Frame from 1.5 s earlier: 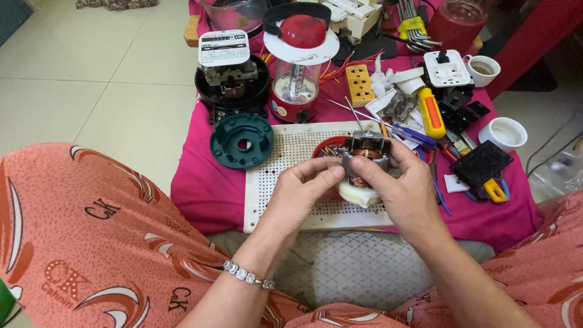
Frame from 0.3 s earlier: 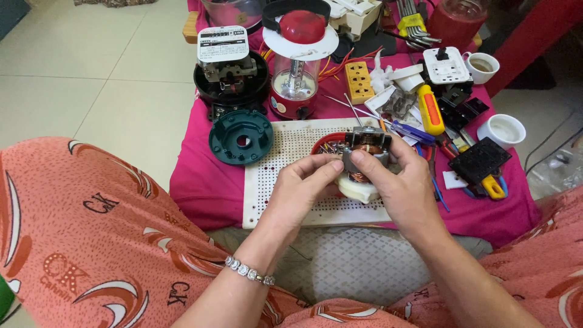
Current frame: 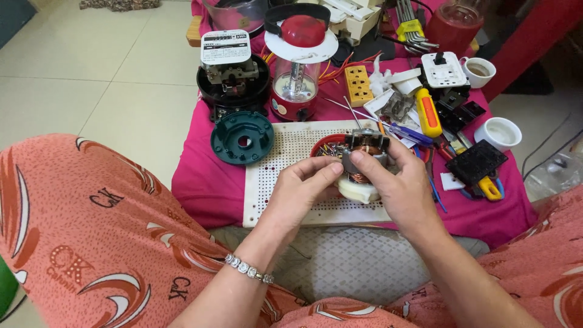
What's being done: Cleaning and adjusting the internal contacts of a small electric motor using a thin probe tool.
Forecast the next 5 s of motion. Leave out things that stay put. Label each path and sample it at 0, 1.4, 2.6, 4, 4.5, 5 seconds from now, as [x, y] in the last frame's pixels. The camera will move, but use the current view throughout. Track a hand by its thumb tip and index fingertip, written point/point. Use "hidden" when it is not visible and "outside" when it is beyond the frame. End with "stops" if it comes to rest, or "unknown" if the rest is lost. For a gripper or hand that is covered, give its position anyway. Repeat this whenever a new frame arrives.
small electric motor: [364, 167] [425, 140] [400, 135] [322, 168] stops
round dark green plastic base: [241, 138] [241, 138] [321, 168] [320, 188] stops
red dish of screws: [329, 149] [358, 136] [355, 132] stops
left hand: [344, 167]/[341, 161] [339, 168]/[330, 146] [344, 199]/[335, 182] [292, 178]/[295, 171] stops
right hand: [353, 157]/[360, 148] [446, 118]/[425, 123] [411, 126]/[407, 123] [309, 184]/[321, 142] [314, 184]/[324, 141] [315, 185]/[323, 142]

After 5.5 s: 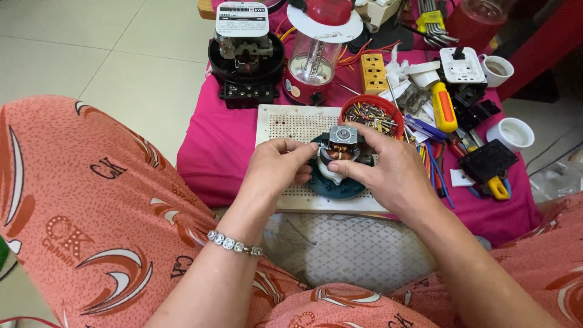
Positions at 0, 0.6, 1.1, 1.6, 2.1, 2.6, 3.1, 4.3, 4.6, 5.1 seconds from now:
left hand: [311, 151]/[308, 157] [313, 149]/[308, 153] [315, 149]/[317, 150] stops
right hand: [332, 170]/[346, 126] [358, 178]/[371, 123] [373, 177]/[374, 164] [377, 167]/[373, 159] [376, 157]/[372, 162] [370, 159]/[369, 161] [371, 159]/[369, 162] [366, 156]/[365, 153] stops

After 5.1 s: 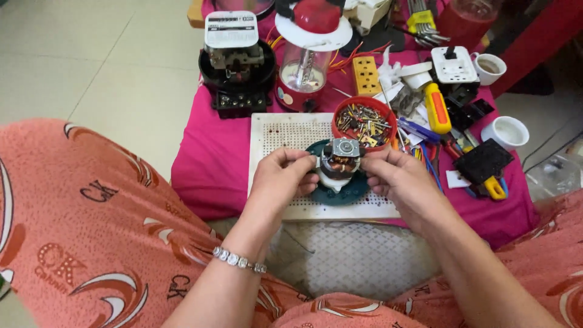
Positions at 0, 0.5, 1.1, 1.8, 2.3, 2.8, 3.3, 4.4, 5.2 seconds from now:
small electric motor: [340, 162] [339, 163] [339, 162] [338, 164] [338, 164] [338, 164] [317, 160] [313, 148] [313, 148]
round dark green plastic base: [336, 181] [336, 181] [336, 181] [336, 181] [336, 181] [336, 181] [314, 177] [312, 166] [312, 166]
red dish of screws: [363, 124] [363, 124] [363, 124] [363, 124] [363, 124] [356, 124] [370, 142] [369, 151] [369, 151]
left hand: [314, 158]/[310, 159] [299, 152]/[303, 150] [313, 159]/[312, 153] [303, 155]/[307, 156] [297, 148]/[303, 148] [301, 154]/[305, 149] [280, 155]/[286, 152] [275, 150]/[281, 145] [277, 148]/[284, 145]
right hand: [361, 162]/[363, 159] [372, 151]/[367, 158] [364, 160]/[364, 153] [388, 147]/[386, 146] [366, 128]/[356, 120] [371, 135]/[367, 124] [399, 143]/[395, 124] [389, 161]/[358, 158] [361, 165]/[352, 158]

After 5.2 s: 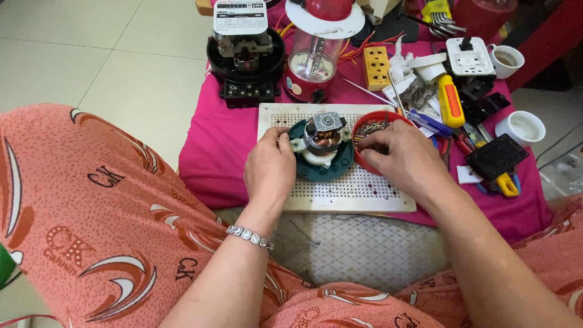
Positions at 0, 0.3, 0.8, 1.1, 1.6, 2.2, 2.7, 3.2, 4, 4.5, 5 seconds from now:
right hand: [371, 156]/[362, 150] [388, 148]/[365, 141] [404, 143]/[377, 137] [417, 138]/[389, 126] [417, 134]/[395, 124] [432, 146]/[398, 141] [453, 147]/[416, 153] [458, 149]/[419, 155] [423, 150]/[413, 154] [404, 163]/[412, 166] [405, 165]/[409, 167]

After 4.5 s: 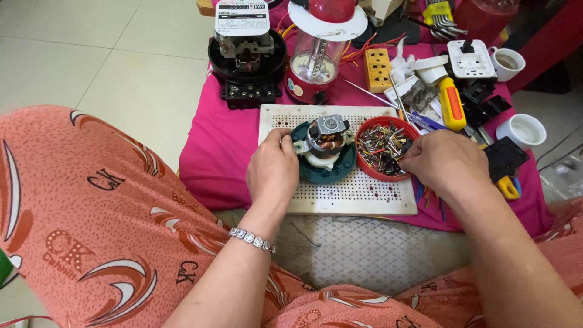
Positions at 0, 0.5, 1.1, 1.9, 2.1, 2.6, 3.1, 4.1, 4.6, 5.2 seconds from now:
left hand: [284, 139]/[288, 133] [285, 140]/[289, 133] [288, 139]/[294, 135] [287, 140]/[292, 136] [287, 140]/[293, 136] [286, 140]/[293, 137] [290, 154]/[293, 125] [289, 146]/[290, 143] [291, 161]/[293, 137] [291, 163]/[291, 130]
right hand: [406, 166]/[413, 168] [407, 167]/[410, 169] [368, 134]/[368, 126] [351, 135]/[355, 132] [356, 131]/[356, 133] [353, 131]/[356, 133] [410, 164]/[387, 159] [424, 154]/[400, 149] [433, 149]/[415, 153] [439, 145]/[416, 144]

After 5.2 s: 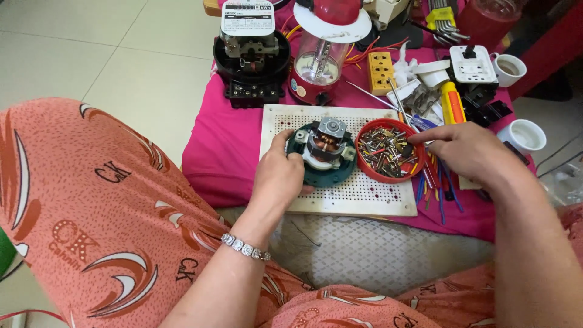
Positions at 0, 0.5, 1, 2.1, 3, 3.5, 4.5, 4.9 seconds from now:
right hand: [440, 148]/[417, 147] [435, 147]/[411, 148] [419, 151]/[397, 149] [412, 153]/[388, 154] [386, 155]/[376, 151] [397, 160]/[392, 153] [380, 159]/[383, 157] [391, 150]/[390, 152]

